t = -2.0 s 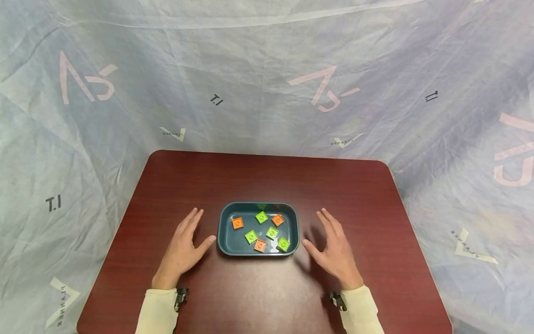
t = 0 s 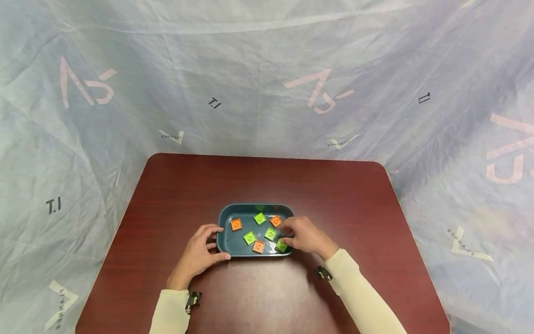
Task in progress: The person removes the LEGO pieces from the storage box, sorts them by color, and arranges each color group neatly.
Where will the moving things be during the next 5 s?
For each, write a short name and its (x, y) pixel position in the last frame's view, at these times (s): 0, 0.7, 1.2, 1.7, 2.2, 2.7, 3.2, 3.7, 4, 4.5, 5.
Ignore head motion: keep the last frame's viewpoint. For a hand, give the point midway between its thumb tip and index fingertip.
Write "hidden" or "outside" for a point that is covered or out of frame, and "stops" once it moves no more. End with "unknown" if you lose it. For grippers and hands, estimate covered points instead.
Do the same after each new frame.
green square LEGO piece: (281, 246) (281, 246) (281, 247) (282, 249) (278, 243) (275, 236) (276, 229) (274, 229) (273, 226) (279, 220) (291, 215)
right hand: (279, 237) (278, 245) (277, 248) (277, 246) (272, 237) (274, 235) (273, 230) (272, 230) (274, 226) (282, 222) (293, 218)

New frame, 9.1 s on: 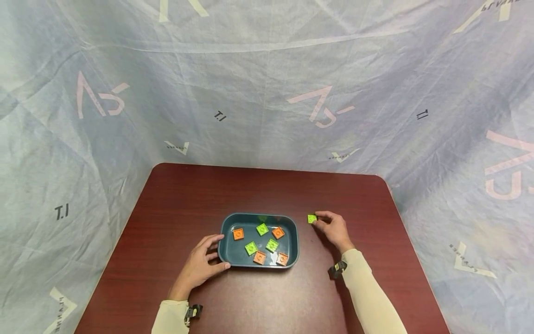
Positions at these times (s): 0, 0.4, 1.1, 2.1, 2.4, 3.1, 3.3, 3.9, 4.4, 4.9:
right hand: (315, 218) (315, 217) (309, 216) (294, 224) (288, 226) (277, 238) (275, 240) (270, 244) (268, 246) (266, 250)

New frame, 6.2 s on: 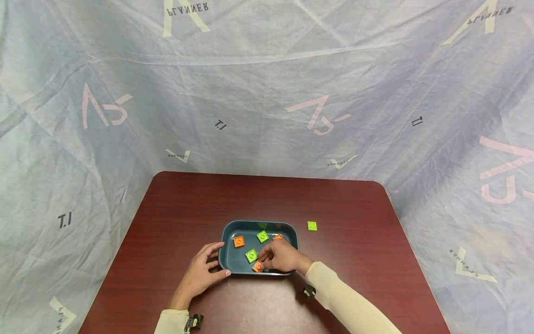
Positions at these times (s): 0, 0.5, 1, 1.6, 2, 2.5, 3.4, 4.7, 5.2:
orange square LEGO piece: (258, 266) (257, 267) (257, 267) (257, 268) (257, 268) (257, 266) (263, 255) (269, 242) (271, 238)
right hand: (260, 266) (257, 264) (258, 265) (258, 266) (260, 269) (258, 267) (262, 254) (269, 243) (271, 239)

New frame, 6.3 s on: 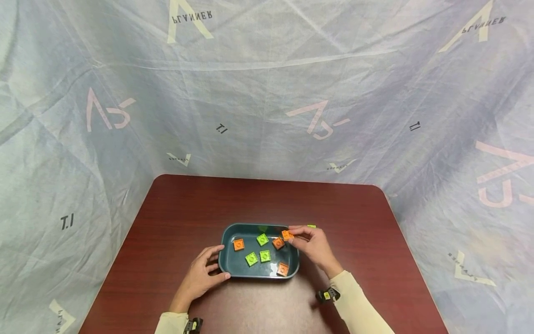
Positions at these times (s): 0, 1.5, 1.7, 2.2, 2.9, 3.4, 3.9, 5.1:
orange square LEGO piece: (287, 236) (311, 228) (313, 228) (316, 227) (318, 233) (317, 237) (315, 239) (313, 242)
right hand: (289, 238) (312, 229) (315, 229) (318, 228) (320, 234) (319, 238) (317, 241) (315, 244)

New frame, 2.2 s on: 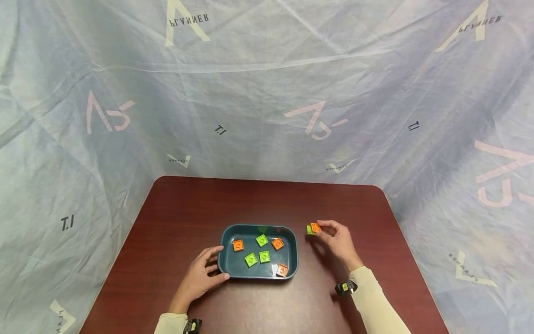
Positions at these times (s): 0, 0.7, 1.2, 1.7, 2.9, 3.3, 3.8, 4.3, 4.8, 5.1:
orange square LEGO piece: (315, 227) (317, 234) (316, 237) (314, 240) (312, 243) (312, 243) (312, 243) (311, 244) (311, 244) hidden
right hand: (317, 229) (319, 235) (318, 238) (317, 242) (314, 244) (314, 245) (316, 243) (318, 239) (309, 237) (304, 236)

